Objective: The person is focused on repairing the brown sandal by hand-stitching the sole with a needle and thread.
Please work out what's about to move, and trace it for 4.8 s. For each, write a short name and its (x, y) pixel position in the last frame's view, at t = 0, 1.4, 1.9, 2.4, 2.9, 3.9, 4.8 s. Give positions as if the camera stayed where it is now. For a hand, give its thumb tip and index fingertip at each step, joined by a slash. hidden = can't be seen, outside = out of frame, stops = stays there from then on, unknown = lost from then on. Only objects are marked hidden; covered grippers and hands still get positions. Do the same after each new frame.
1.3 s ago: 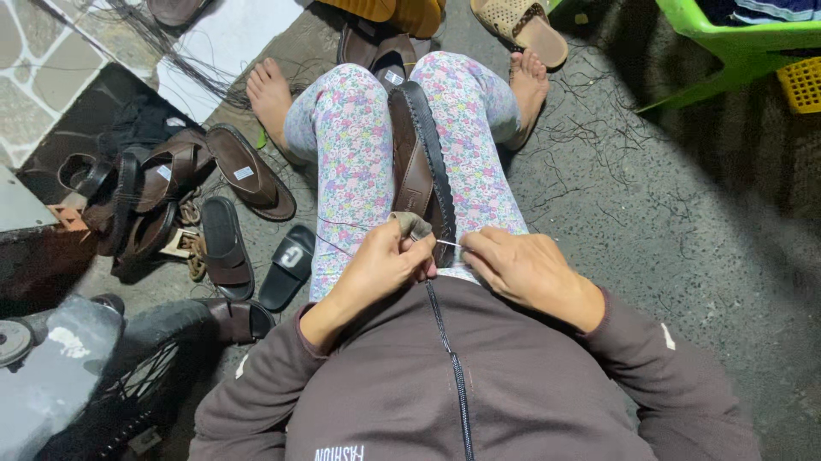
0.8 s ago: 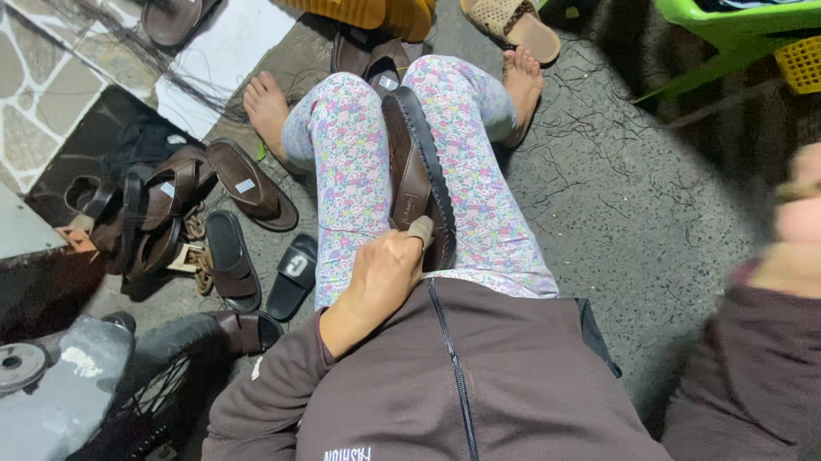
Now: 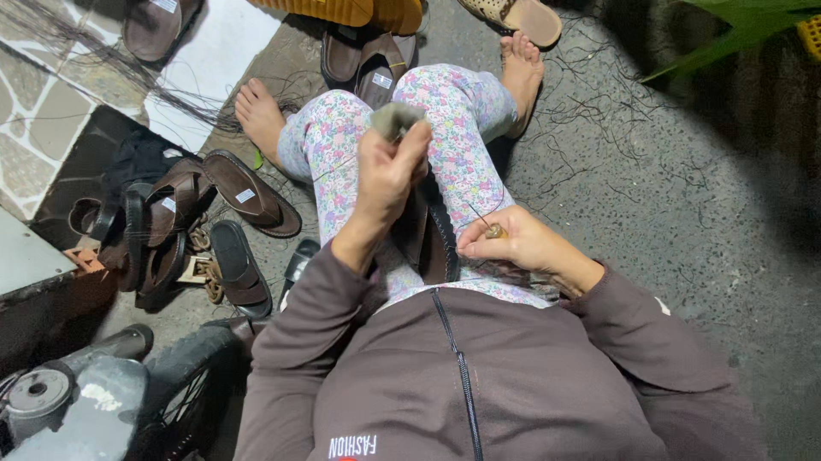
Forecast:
brown sandal with black sole: (431, 220) (413, 178) (414, 172) (413, 175) (415, 192) (413, 184) (410, 186)
wooden-handled stitching awl: (491, 229) (458, 236) (458, 232) (455, 235) (450, 241) (457, 237) (494, 274)
black stitching thread: (336, 168) (337, 250) (337, 250) (337, 250) (344, 260) (336, 259) (336, 265)
left hand: (424, 128)/(424, 127) (449, 271)/(431, 228) (456, 269)/(441, 216) (435, 263)/(428, 244) (407, 296)/(408, 294) (444, 256)/(436, 254) (458, 262)/(446, 267)
right hand: (467, 258)/(464, 252) (494, 257)/(460, 240) (497, 249)/(464, 238) (483, 250)/(463, 245) (482, 256)/(461, 253) (496, 257)/(463, 243) (469, 291)/(465, 285)

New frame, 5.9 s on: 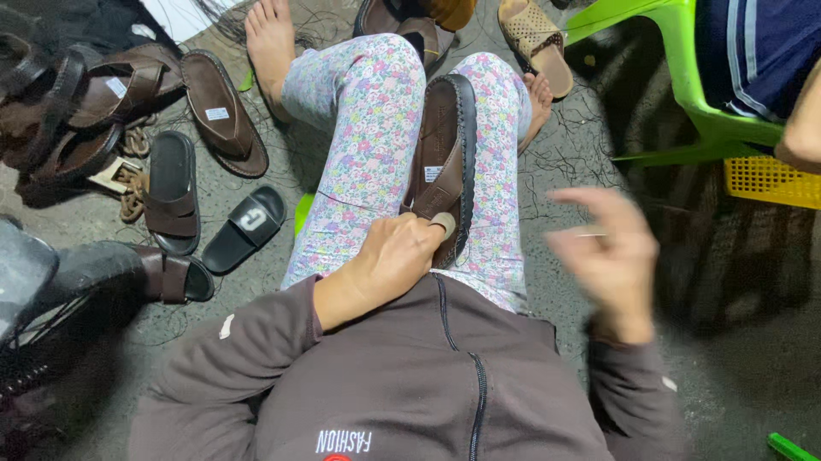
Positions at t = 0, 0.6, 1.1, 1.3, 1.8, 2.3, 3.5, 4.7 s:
brown sandal with black sole: (443, 166) (439, 190) (439, 190) (439, 190) (439, 190) (448, 158) (448, 165) (445, 164)
wooden-handled stitching awl: (595, 236) (505, 221) (517, 231) (559, 223) (511, 221) (471, 219) (465, 223) (483, 234)
black stitching thread: (353, 205) (501, 177) (432, 192) (411, 197) (367, 207) (343, 191) (338, 193) (349, 210)
left hand: (424, 244)/(431, 242) (491, 98)/(496, 101) (484, 131)/(490, 149) (439, 215)/(441, 237) (217, 149)/(169, 119) (439, 214)/(438, 218) (430, 242)/(425, 241) (453, 240)/(450, 229)
right hand: (575, 239)/(569, 213) (476, 242)/(478, 237) (485, 259)/(487, 252) (541, 242)/(529, 219) (509, 254)/(495, 223) (500, 247)/(477, 227) (490, 246)/(476, 241) (529, 266)/(493, 236)

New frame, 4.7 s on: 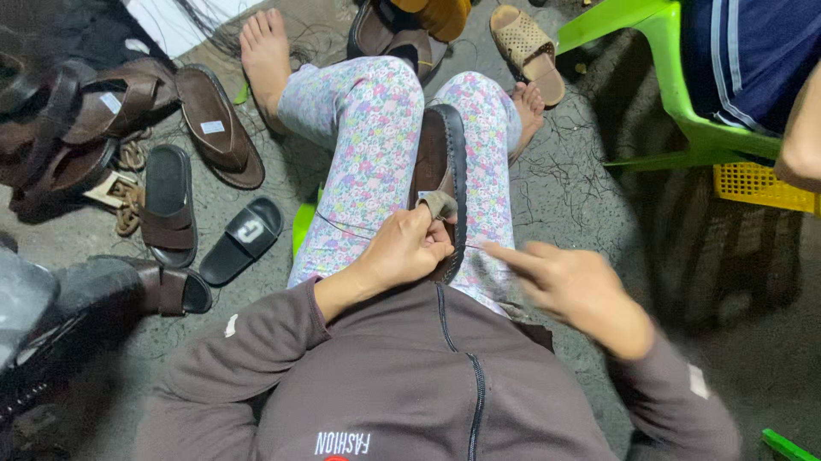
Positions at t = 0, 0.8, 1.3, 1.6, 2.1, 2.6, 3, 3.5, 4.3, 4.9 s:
brown sandal with black sole: (440, 179) (429, 196) (428, 196) (430, 207) (426, 189) (437, 187) (438, 188) (435, 195) (435, 195) (442, 172)
wooden-handled stitching awl: (478, 247) (490, 285) (470, 279) (469, 271) (468, 259) (781, 272) (485, 236) (501, 233) (479, 235) (467, 236)
black stitching thread: (346, 227) hidden hidden hidden (329, 249) (593, 229) (337, 240) (480, 195) (326, 196) (343, 202)
left hand: (449, 254)/(447, 243) (451, 266)/(421, 274) (434, 249)/(421, 258) (432, 260)/(417, 274) (437, 255)/(425, 271) (428, 259)/(414, 266) (447, 260)/(448, 254) (513, 113)/(511, 116) (257, 161)/(259, 178) (433, 229)/(442, 226)
right hand: (524, 279)/(489, 249) (459, 292)/(461, 289) (478, 296)/(476, 283) (569, 250)/(554, 255) (482, 277)/(479, 270) outside (473, 246)/(476, 232) (473, 252)/(475, 256) (510, 264)/(487, 236) (498, 260)/(474, 241)

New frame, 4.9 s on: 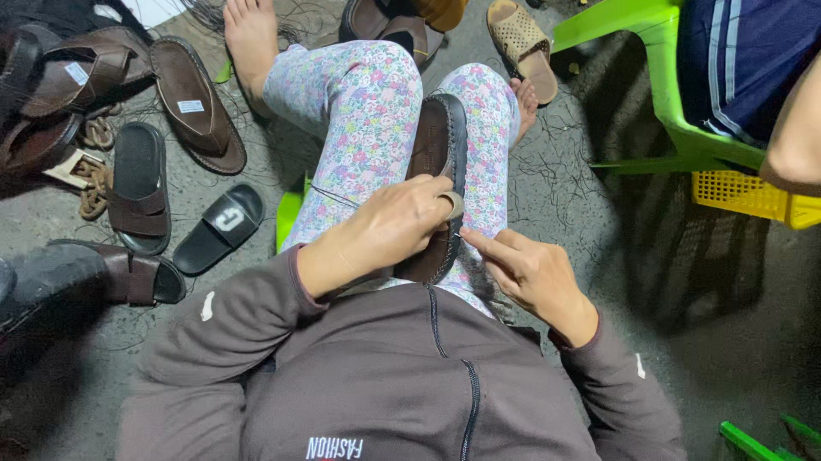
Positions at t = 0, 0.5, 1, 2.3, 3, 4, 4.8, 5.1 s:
brown sandal with black sole: (440, 169) (438, 165) (436, 171) (442, 168) (438, 177) (432, 180) stops
wooden-handled stitching awl: (460, 236) (459, 229) (456, 231) (508, 244) (493, 276) (585, 253) (499, 231) (507, 237)
black stitching thread: (333, 196) (333, 199) (332, 201) (338, 225) (339, 218) (368, 208) (376, 250) (367, 231)
left hand: (427, 227)/(436, 225) (429, 218)/(424, 220) (439, 243)/(425, 243) (447, 232)/(447, 213) (471, 253)/(434, 258) (417, 254)/(413, 261) (367, 265)/(369, 260) (319, 220)/(315, 222)
right hand: (491, 261)/(467, 241) (490, 252)/(465, 240) (478, 253)/(460, 243) (555, 278)/(516, 240) (461, 283)/(462, 278) (568, 262)/(564, 234) (480, 237)/(478, 233) (474, 249)/(472, 243)

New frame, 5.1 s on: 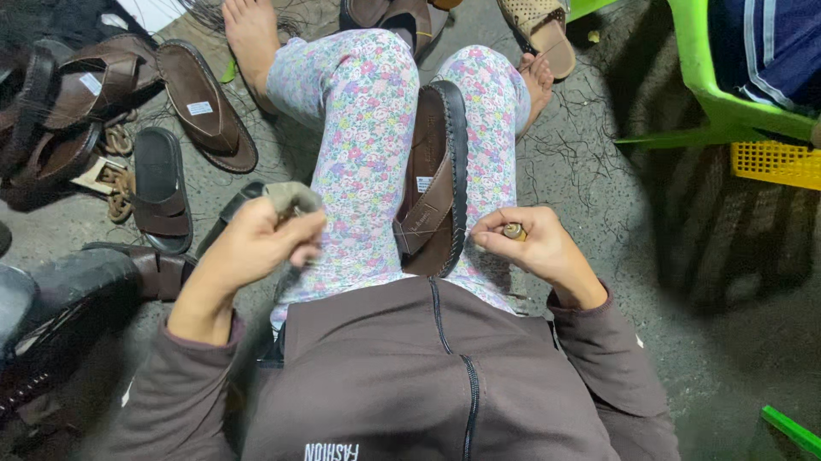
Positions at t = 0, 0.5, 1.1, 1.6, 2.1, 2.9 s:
brown sandal with black sole: (435, 179) (438, 182) (435, 181) (435, 181) (435, 181) (437, 161)
wooden-handled stitching awl: (512, 230) (510, 230) (511, 223) (527, 232) (469, 222) (465, 218)
black stitching thread: (366, 230) (474, 227) (499, 197) (408, 212) (343, 222) (336, 198)
left hand: (316, 223)/(313, 225) (419, 258)/(404, 217) (510, 171)/(504, 199) (487, 211)/(481, 231) (126, 174)/(78, 186) (437, 213)/(432, 212)
right hand: (477, 244)/(476, 237) (476, 240)/(475, 234) (478, 240)/(475, 237) (490, 252)/(487, 245) (493, 254)/(475, 226) (507, 249)/(473, 228)

